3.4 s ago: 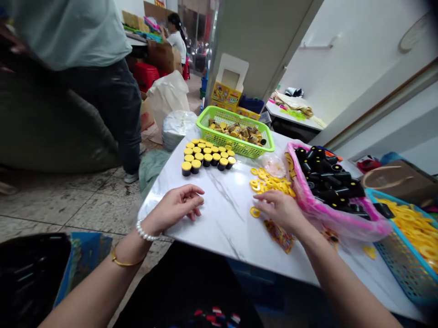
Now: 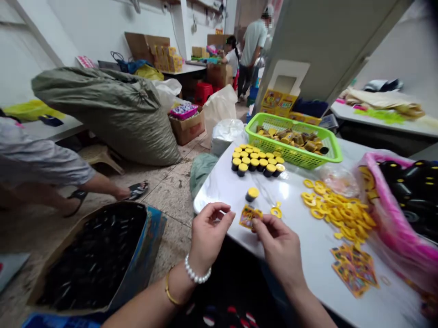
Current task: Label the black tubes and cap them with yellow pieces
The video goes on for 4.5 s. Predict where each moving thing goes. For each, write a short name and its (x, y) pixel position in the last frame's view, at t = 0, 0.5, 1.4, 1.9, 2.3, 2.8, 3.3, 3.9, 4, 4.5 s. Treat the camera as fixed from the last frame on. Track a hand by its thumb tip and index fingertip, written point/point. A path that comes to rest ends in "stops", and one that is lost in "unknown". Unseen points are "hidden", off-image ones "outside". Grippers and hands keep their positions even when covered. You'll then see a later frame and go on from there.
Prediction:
black tube with yellow cap: (252, 195) (252, 195) (258, 186) (256, 187) (252, 188) (252, 185) (247, 186) stops
colorful printed label sleeve: (250, 218) (244, 217) (240, 191) (245, 190) (248, 188) (249, 185) (245, 187) stops
left hand: (234, 213)/(232, 212) (244, 221)/(242, 221) (234, 187)/(236, 190) (239, 184)/(241, 190) (254, 191)/(252, 186) (256, 192)/(255, 182) (253, 194)/(251, 186) (251, 191)/(250, 186) stops
right hand: (253, 219)/(252, 224) (247, 225)/(246, 229) (265, 186)/(260, 179) (259, 191)/(260, 182) (258, 198)/(256, 184) (257, 192)/(258, 196) (253, 198)/(255, 191) (251, 197)/(254, 187) (251, 193)/(252, 194) (251, 196)/(252, 191)

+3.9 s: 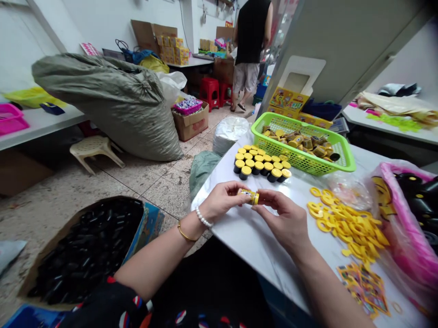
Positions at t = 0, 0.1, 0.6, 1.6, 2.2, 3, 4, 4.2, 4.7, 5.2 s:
black tube with yellow cap: (249, 196) (249, 195) (249, 196) (249, 204) (242, 209) hidden hidden hidden hidden hidden
colorful printed label sleeve: (247, 195) (247, 194) (247, 195) (247, 202) (242, 209) hidden hidden hidden hidden hidden
colorful printed label sleeve: hidden hidden hidden hidden hidden hidden (289, 228) (277, 220) (282, 219) (277, 219)
colorful printed label sleeve: hidden hidden hidden hidden hidden hidden (293, 235) (278, 231) stops
left hand: (254, 198)/(253, 192) (255, 200)/(253, 193) (256, 197)/(254, 193) (255, 191)/(249, 197) (245, 191)/(244, 198) (256, 201)/(253, 198) (298, 232)/(288, 234) (278, 226)/(274, 234) (276, 219)/(271, 223) (269, 215)/(267, 224)

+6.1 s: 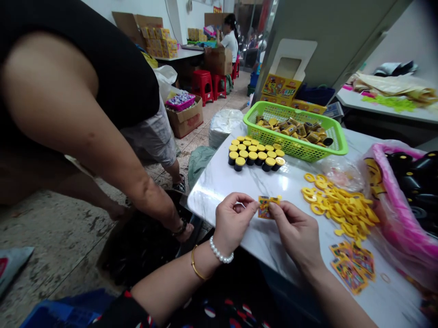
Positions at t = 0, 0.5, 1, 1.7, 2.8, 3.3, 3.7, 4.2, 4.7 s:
black tube with yellow cap: (279, 163) (279, 163) (279, 163) (279, 163) (279, 163) (279, 163) (271, 164) (260, 177) (261, 179)
colorful printed label sleeve: (268, 207) (265, 204) (268, 205) (261, 203) (253, 193) (255, 182) (247, 177) stops
left hand: (260, 203)/(255, 204) (256, 202)/(253, 198) (260, 207)/(259, 206) (257, 199)/(256, 201) (257, 188)/(254, 195) (258, 178)/(259, 182) (245, 174)/(245, 178) (245, 174)/(245, 176) (246, 175)/(247, 179)
right hand: (269, 205)/(266, 213) (265, 207)/(265, 210) (266, 207)/(266, 209) (266, 207)/(264, 212) (302, 188)/(299, 184) (280, 161)/(284, 162) (265, 164)/(270, 159) (267, 174)/(265, 172) (263, 180)/(268, 176)

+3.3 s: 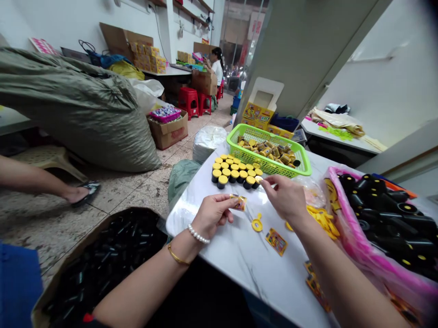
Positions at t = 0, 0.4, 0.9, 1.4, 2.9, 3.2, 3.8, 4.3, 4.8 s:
black tube with yellow cap: (257, 181) (252, 184) (242, 197) (245, 200) (237, 208) (237, 207) (234, 207) (233, 213) (249, 180)
colorful printed label sleeve: (238, 202) (231, 198) (229, 197) (231, 198) (234, 206) (235, 206) (232, 206) (231, 212) (248, 180)
left hand: (241, 199)/(242, 202) (229, 195)/(229, 198) (229, 195)/(229, 196) (230, 196)/(231, 199) (243, 211)/(241, 200) (243, 207)/(240, 198) (243, 211)/(239, 204) (239, 209)/(241, 212) (237, 203)/(233, 199)
right hand: (261, 182)/(264, 182) (247, 184)/(252, 179) (249, 195)/(247, 193) (245, 201)/(250, 196) (243, 213)/(242, 204) (242, 214)/(239, 199) (243, 214)/(238, 203) (240, 211)/(239, 207) (247, 176)/(249, 173)

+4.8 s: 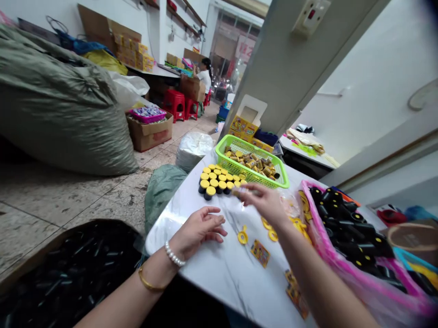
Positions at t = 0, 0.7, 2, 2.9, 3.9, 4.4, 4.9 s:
black tube with yellow cap: (243, 192) (243, 192) (243, 192) (243, 192) (243, 192) (243, 191) (240, 208)
colorful printed label sleeve: hidden hidden (295, 277) (234, 239) (235, 236) (227, 220) (226, 212)
yellow plastic ring piece: hidden (265, 213) (247, 217) stops
left hand: (226, 216)/(221, 210) (221, 208)/(217, 209) (218, 196)/(210, 195) (230, 240)/(223, 246) (236, 241)/(234, 240) (228, 216)/(227, 220) (222, 211)/(225, 210)
right hand: (237, 188)/(237, 185) (260, 213)/(260, 212) (306, 290)/(301, 284) (234, 239)/(237, 249) (234, 241)/(230, 250) (242, 194)/(251, 195) (249, 211)/(244, 204)

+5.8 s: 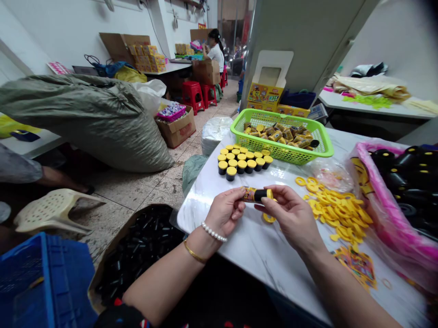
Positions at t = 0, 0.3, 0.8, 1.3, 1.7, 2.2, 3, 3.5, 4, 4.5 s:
black tube with yellow cap: (262, 195) (263, 196) (253, 197) (248, 201) (251, 199) (253, 199) hidden hidden hidden hidden
black tube with yellow cap: (231, 173) (231, 173) (231, 173) (231, 173) (231, 173) (231, 173) (231, 173) (229, 173) (232, 172) (253, 201)
left hand: (248, 190)/(248, 192) (248, 190)/(242, 181) (260, 204)/(261, 193) (255, 203)/(255, 198) (259, 205)/(259, 196) (260, 199)/(259, 195) (251, 201)/(248, 205) (234, 178)/(226, 171) (237, 176)/(232, 169) (259, 206)/(259, 194)
right hand: (263, 197)/(264, 190) (264, 202)/(266, 189) (266, 205)/(261, 196) (259, 208)/(255, 201) (259, 210)/(261, 201) (263, 196)/(261, 202) (297, 189)/(296, 187) (289, 196)/(288, 190) (330, 205)/(320, 200) (384, 294)/(376, 284)

